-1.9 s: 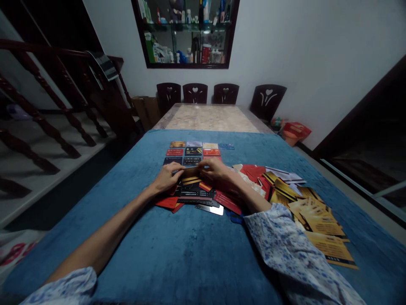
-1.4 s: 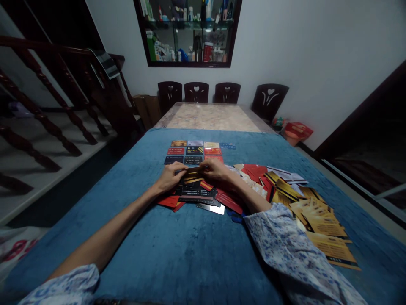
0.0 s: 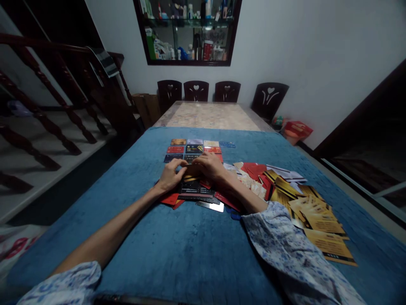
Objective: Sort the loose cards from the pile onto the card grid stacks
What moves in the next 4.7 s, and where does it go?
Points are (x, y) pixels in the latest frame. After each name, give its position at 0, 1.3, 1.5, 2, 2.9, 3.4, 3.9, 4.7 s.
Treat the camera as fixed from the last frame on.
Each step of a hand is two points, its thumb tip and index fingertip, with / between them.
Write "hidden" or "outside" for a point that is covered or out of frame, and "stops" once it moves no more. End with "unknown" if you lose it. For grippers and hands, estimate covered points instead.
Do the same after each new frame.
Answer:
gold card: (191, 167) (189, 166) (187, 164) (181, 157) (177, 143) stops
left hand: (185, 168)/(187, 167) (183, 174)/(185, 160) (181, 171)/(185, 161) (175, 163)/(179, 154) (171, 149)/(174, 142) (172, 147)/(175, 142) (172, 147)/(173, 146) (168, 148)/(171, 143)
right hand: (194, 165)/(191, 165) (196, 173)/(192, 161) (194, 172)/(194, 162) (190, 163)/(190, 155) (184, 149)/(185, 145) (185, 146)/(184, 143) (185, 145)/(183, 144) (183, 144)/(182, 140)

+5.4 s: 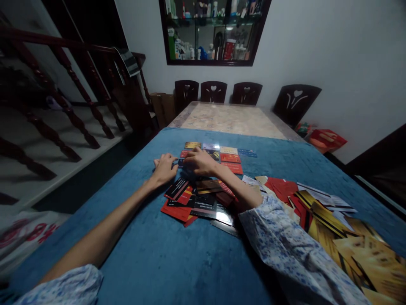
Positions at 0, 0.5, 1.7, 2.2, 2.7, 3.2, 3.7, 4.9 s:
black card with stripe: (177, 188) (178, 188) (178, 185) (175, 176) (176, 175) (176, 173) (176, 174) (202, 162)
left hand: (176, 165)/(179, 161) (176, 181)/(175, 184) (174, 188)/(174, 191) (166, 178)/(174, 175) (167, 180)/(173, 171) (167, 176)/(173, 166) (168, 181)/(173, 168) (193, 168)/(197, 159)
right hand: (189, 169)/(181, 165) (192, 187)/(178, 182) (185, 187)/(178, 184) (188, 178)/(180, 172) (189, 178)/(179, 168) (188, 181)/(179, 164) (184, 182)/(181, 166) (209, 170)/(208, 159)

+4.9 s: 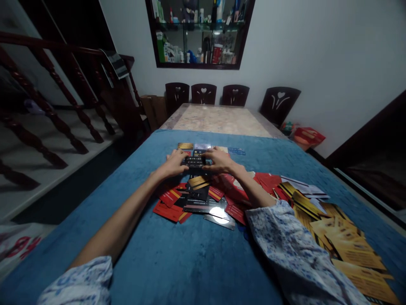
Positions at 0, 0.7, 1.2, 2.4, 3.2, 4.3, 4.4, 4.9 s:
gold card with black stripe: (199, 182) (199, 182) (199, 182) (199, 182) (198, 182) (198, 176) (197, 175) (194, 172)
left hand: (187, 168)/(190, 160) (192, 169)/(195, 161) (192, 170)/(196, 161) (197, 176)/(198, 173) (199, 189)/(197, 183) (192, 179)/(191, 184) (189, 176)/(189, 182) (184, 174)/(190, 170)
right hand: (202, 169)/(201, 159) (208, 171)/(206, 163) (207, 170)/(204, 162) (208, 169)/(203, 166) (209, 185)/(202, 180) (206, 177)/(203, 179) (204, 174)/(202, 177) (206, 172)/(197, 167)

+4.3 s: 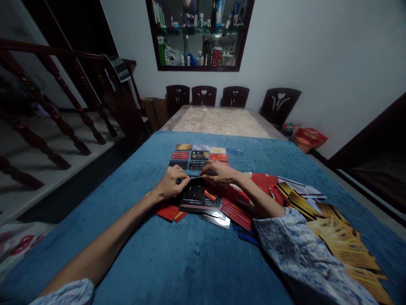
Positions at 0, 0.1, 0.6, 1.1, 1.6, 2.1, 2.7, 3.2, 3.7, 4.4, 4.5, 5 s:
gold card with black stripe: (195, 177) (195, 176) (192, 173) (190, 173) (190, 173) (190, 171) (185, 160) (183, 149) stops
left hand: (189, 179)/(188, 185) (187, 176)/(187, 182) (182, 175)/(188, 171) (182, 178)/(188, 166) (182, 180)/(186, 165) (181, 177)/(187, 165) (176, 165)/(183, 156) (176, 154)/(181, 147) stops
right hand: (203, 177)/(200, 180) (201, 174)/(199, 177) (203, 173)/(195, 168) (202, 177)/(193, 167) (200, 179)/(193, 166) (198, 177)/(195, 167) (192, 166)/(193, 159) (190, 155)/(190, 150) (190, 151)/(189, 147) stops

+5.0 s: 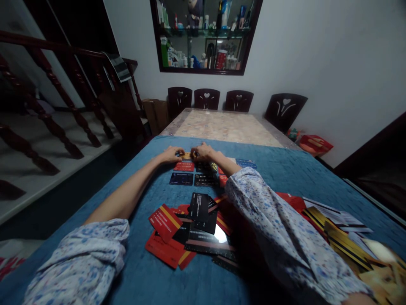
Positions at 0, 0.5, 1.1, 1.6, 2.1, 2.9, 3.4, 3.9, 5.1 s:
black card with white text: (204, 213) (204, 213) (204, 213) (204, 213) (201, 213) (199, 212) (195, 206) (189, 197) (188, 191)
left hand: (181, 160)/(184, 156) (182, 158)/(183, 156) (178, 167)/(181, 169) (185, 188)/(189, 191) (189, 211)/(202, 209) (189, 218)/(192, 209) (185, 211)/(190, 211) (179, 199)/(188, 199) (176, 196)/(181, 181)
right hand: (194, 161)/(191, 156) (192, 161)/(191, 156) (197, 164)/(193, 163) (200, 184)/(194, 183) (210, 203)/(190, 199) (204, 209)/(198, 203) (200, 206)/(195, 203) (201, 194)/(192, 189) (197, 199)/(190, 180)

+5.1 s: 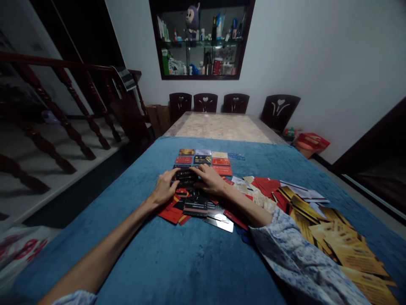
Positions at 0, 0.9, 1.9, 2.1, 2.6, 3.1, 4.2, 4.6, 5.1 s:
black card with white text: (187, 176) (187, 178) (200, 166) stops
left hand: (177, 181)/(181, 170) (180, 185)/(183, 172) (193, 173)/(196, 164) (194, 174)/(197, 164) (195, 174)/(198, 165) (194, 174)/(198, 165) (195, 174)/(198, 169) (195, 171)/(197, 169) (193, 175)/(195, 177)
right hand: (194, 184)/(188, 169) (194, 185)/(193, 170) (206, 174)/(205, 161) (207, 174)/(206, 162) (207, 175)/(207, 166) (207, 176)/(205, 166) (206, 175)/(203, 167) (205, 172)/(203, 166) (205, 173)/(205, 174)

